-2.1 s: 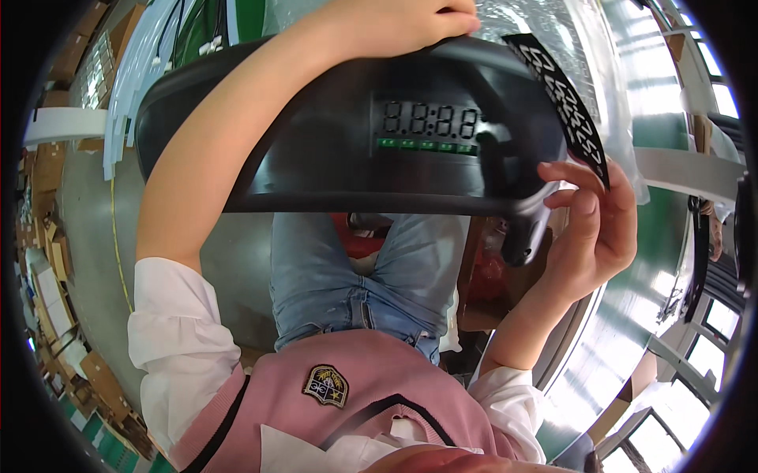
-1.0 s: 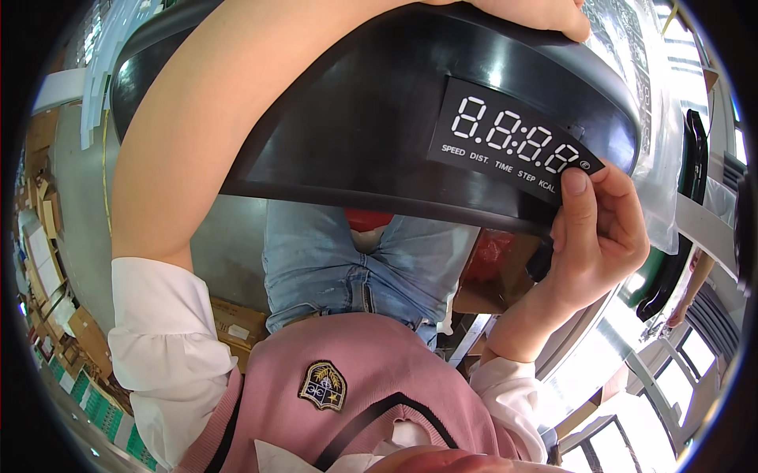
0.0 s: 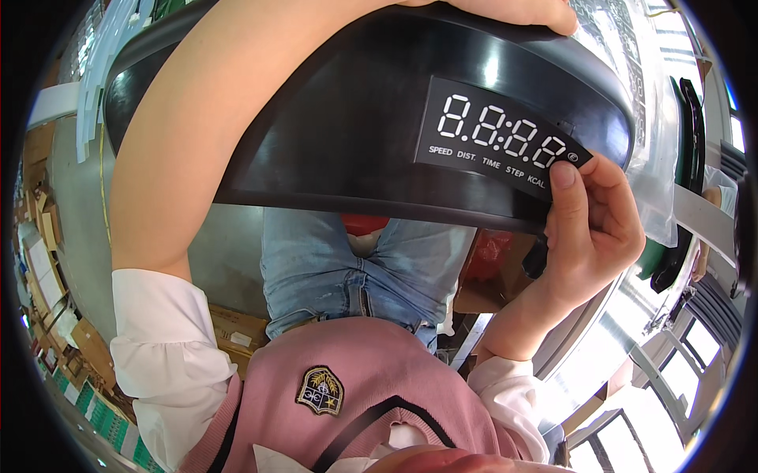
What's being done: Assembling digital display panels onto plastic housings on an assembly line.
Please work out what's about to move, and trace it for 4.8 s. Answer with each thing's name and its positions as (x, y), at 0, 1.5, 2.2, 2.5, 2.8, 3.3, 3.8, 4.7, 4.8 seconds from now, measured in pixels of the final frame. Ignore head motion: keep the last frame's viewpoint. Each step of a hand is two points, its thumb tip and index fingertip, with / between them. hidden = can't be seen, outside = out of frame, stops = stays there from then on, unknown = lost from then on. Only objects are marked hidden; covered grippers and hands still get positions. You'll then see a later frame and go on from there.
black plastic console housing: (367, 124) (393, 117) (502, 260) (581, 300) (640, 412) (660, 314) stops
black digit display sticker: (501, 137) (482, 136) (615, 380) (621, 413) (623, 433) hidden hidden hidden hidden
black digit display sticker: hidden hidden outside outside outside outside outside (665, 58) (652, 178)
left hand: (565, 16)/(530, 13) (596, 38)/(539, 26) (500, 403)/(623, 327) unknown
right hand: (557, 161)/(569, 159) (539, 143)/(568, 145) (540, 371)/(633, 316) outside outside (663, 300)/(673, 301) outside unknown

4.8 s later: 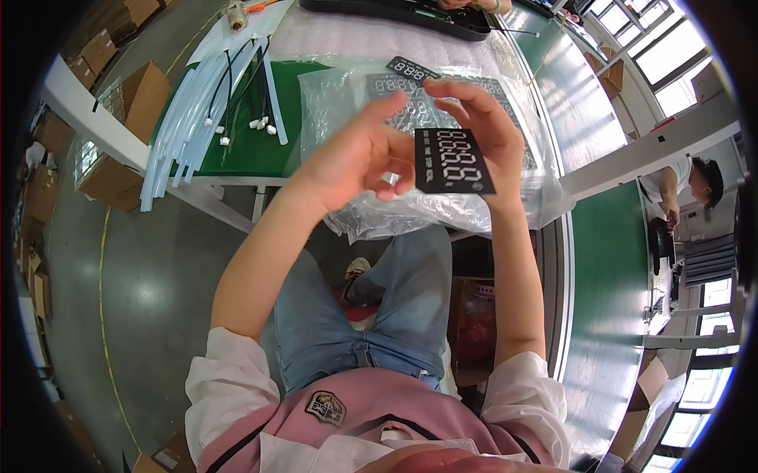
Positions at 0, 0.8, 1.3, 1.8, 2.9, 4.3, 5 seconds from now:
black plastic console housing: hidden outside outside (589, 461) (411, 290) (367, 200) (370, 205)
black digit display sticker: (452, 161) (502, 213) hidden hidden hidden (473, 172) (447, 197)
left hand: (422, 135)/(419, 160) (402, 188)/(403, 165) (450, 240)/(440, 232) (471, 277)/(469, 266) (215, 202)/(186, 132) (404, 133)/(400, 122) (411, 138)/(420, 126)
right hand: (447, 140)/(445, 86) (523, 250)/(526, 249) outside (582, 457)/(599, 461) (559, 275)/(606, 241) (506, 191)/(507, 181) (479, 197)/(484, 193)

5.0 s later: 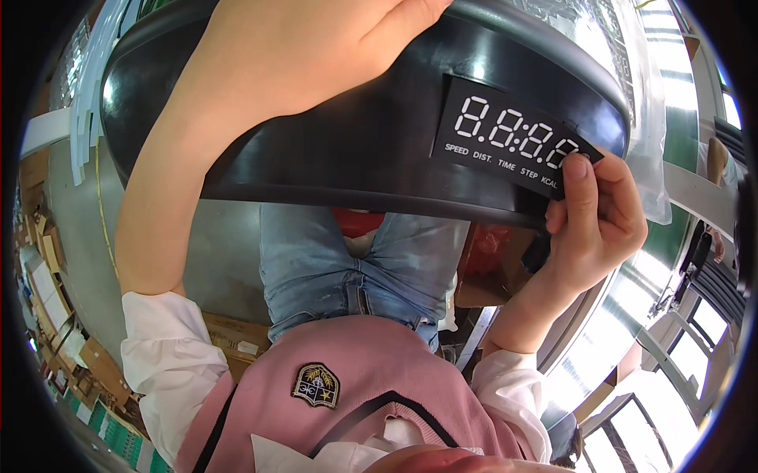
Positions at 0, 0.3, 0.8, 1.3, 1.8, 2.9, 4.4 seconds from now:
black plastic console housing: (365, 124) (373, 126) (384, 124) (376, 123) (400, 108) (485, 110) (622, 432)
black digit display sticker: (516, 137) (515, 137) (513, 136) (510, 137) (506, 138) (504, 138) (605, 439)
left hand: (482, 3)/outside (480, 3)/outside outside outside outside (484, 110)/outside outside

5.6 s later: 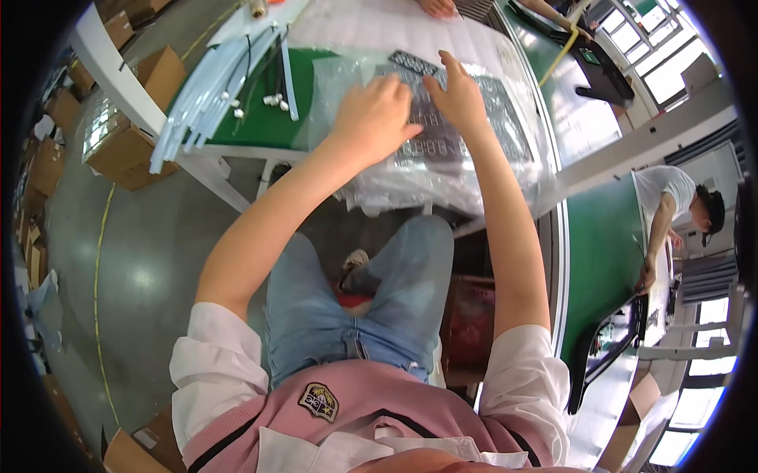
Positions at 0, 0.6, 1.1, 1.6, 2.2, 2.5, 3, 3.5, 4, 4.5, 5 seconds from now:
black digit display sticker: (413, 63) (438, 45) (372, 125) (438, 139) (542, 166) (510, 152) (450, 131) (513, 141) (338, 117) outside outside
clear plastic backing sheet: hidden hidden hidden (433, 96) (453, 116) (454, 112) (423, 104) (295, 94) (148, 182) (270, 204) (420, 126)
clear plastic bag of sticker sheets: (438, 130) (438, 130) (438, 130) (438, 130) (438, 130) (438, 130) (438, 130) (438, 130) (438, 130) (464, 48) (464, 33)
left hand: (421, 141)/(406, 117) (402, 129)/(391, 89) (381, 104)/(377, 116) (412, 132)/(402, 100) (400, 164)/(398, 141) (413, 124)/(392, 112) (359, 69)/(358, 79) (208, 129)/(217, 111) (126, 248)/(133, 225) (148, 247)/(156, 220) (352, 118)/(340, 95)
right hand: (429, 75)/(443, 54) (443, 49)/(445, 55) (406, 114)/(401, 80) (461, 160)/(464, 139) (508, 213)/(535, 191) (505, 204)/(544, 179) (439, 189)/(465, 147) (464, 201)/(501, 164) (366, 157)/(361, 126) (568, 1)/outside (579, 2)/(587, 3)

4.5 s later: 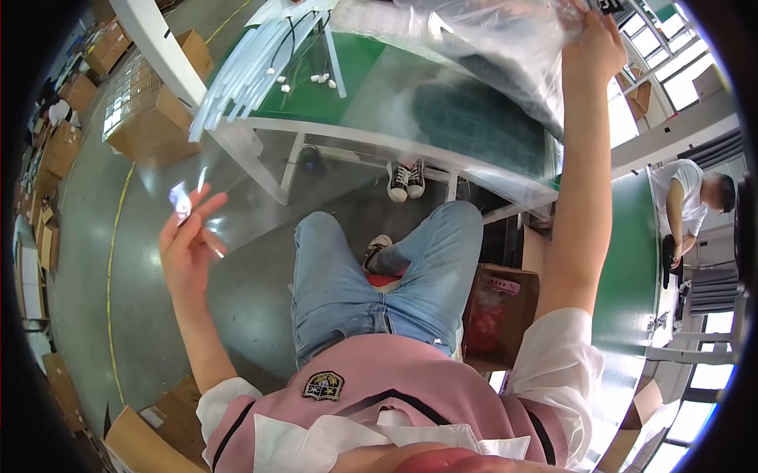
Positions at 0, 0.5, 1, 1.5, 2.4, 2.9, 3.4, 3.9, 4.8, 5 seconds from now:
black digit display sticker: (606, 5) (616, 7) (425, 29) (498, 61) (532, 78) (517, 90) (575, 118) (501, 73) (576, 184) (625, 404)
clear plastic backing sheet: (320, 177) (459, 116) hidden hidden hidden hidden hidden hidden hidden hidden
clear plastic bag of sticker sheets: (497, 47) (500, 35) (480, 104) (469, 111) (461, 108) (469, 109) (488, 135) stops
sheet of black display stickers: hidden hidden hidden hidden (474, 89) (171, 64) (485, 52) (473, 89) (498, 118) (498, 118)
left hand: (189, 213)/(198, 188) (396, 105)/(383, 83) (350, 95)/(349, 83) (424, 86)/(409, 79) (380, 71)/(377, 62) (92, 186)/(86, 169) (303, 43)/(304, 33) (390, 67)/(381, 50) (376, 52)/(372, 47) (365, 41)/(363, 36)
right hand: (594, 12)/(600, 6) (604, 14)/(611, 14) (456, 72)/(460, 45) (494, 94)/(514, 74) (515, 111)/(540, 94) (510, 115)/(539, 95) (552, 138)/(579, 134) (494, 125)/(521, 97) (552, 229)/(587, 212) (602, 401)/(627, 411)

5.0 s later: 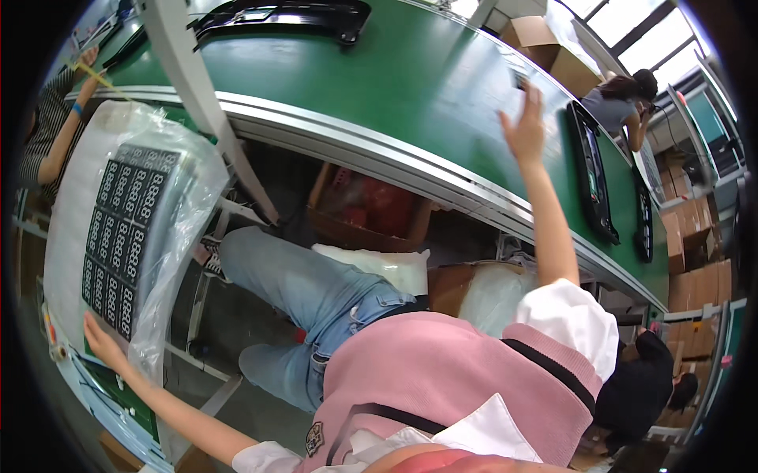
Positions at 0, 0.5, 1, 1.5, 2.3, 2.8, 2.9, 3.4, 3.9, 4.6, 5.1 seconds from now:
black digit display sticker: (519, 80) (563, 143) (692, 181) (222, 16) (111, 154) (156, 236) (165, 252) (150, 283) (83, 274) (168, 257) (171, 265)
black plastic console housing: (590, 169) (594, 170) (616, 206) (198, 291) (160, 328) (147, 337) (145, 338) (145, 339) (145, 339) (164, 334) (164, 332)
left hand: (89, 316)/(86, 311) (80, 327)/(75, 325) (97, 235)/(69, 198) (101, 412)/(99, 398) (138, 263)/(117, 263) (106, 274)/(110, 272) (105, 277)/(110, 275) (115, 282)/(118, 273) (102, 325)/(93, 309) (107, 274)/(110, 267) (109, 273)/(114, 270)
right hand: (502, 108)/(529, 81) (563, 168)/(577, 149) (629, 218)/(681, 188) (229, 90)/(239, 14) (126, 192)/(115, 140) (159, 225)/(169, 228) (166, 232)/(173, 231) (144, 250)/(137, 244) (112, 247)/(108, 237) (161, 233)/(160, 222) (165, 243)/(158, 231)

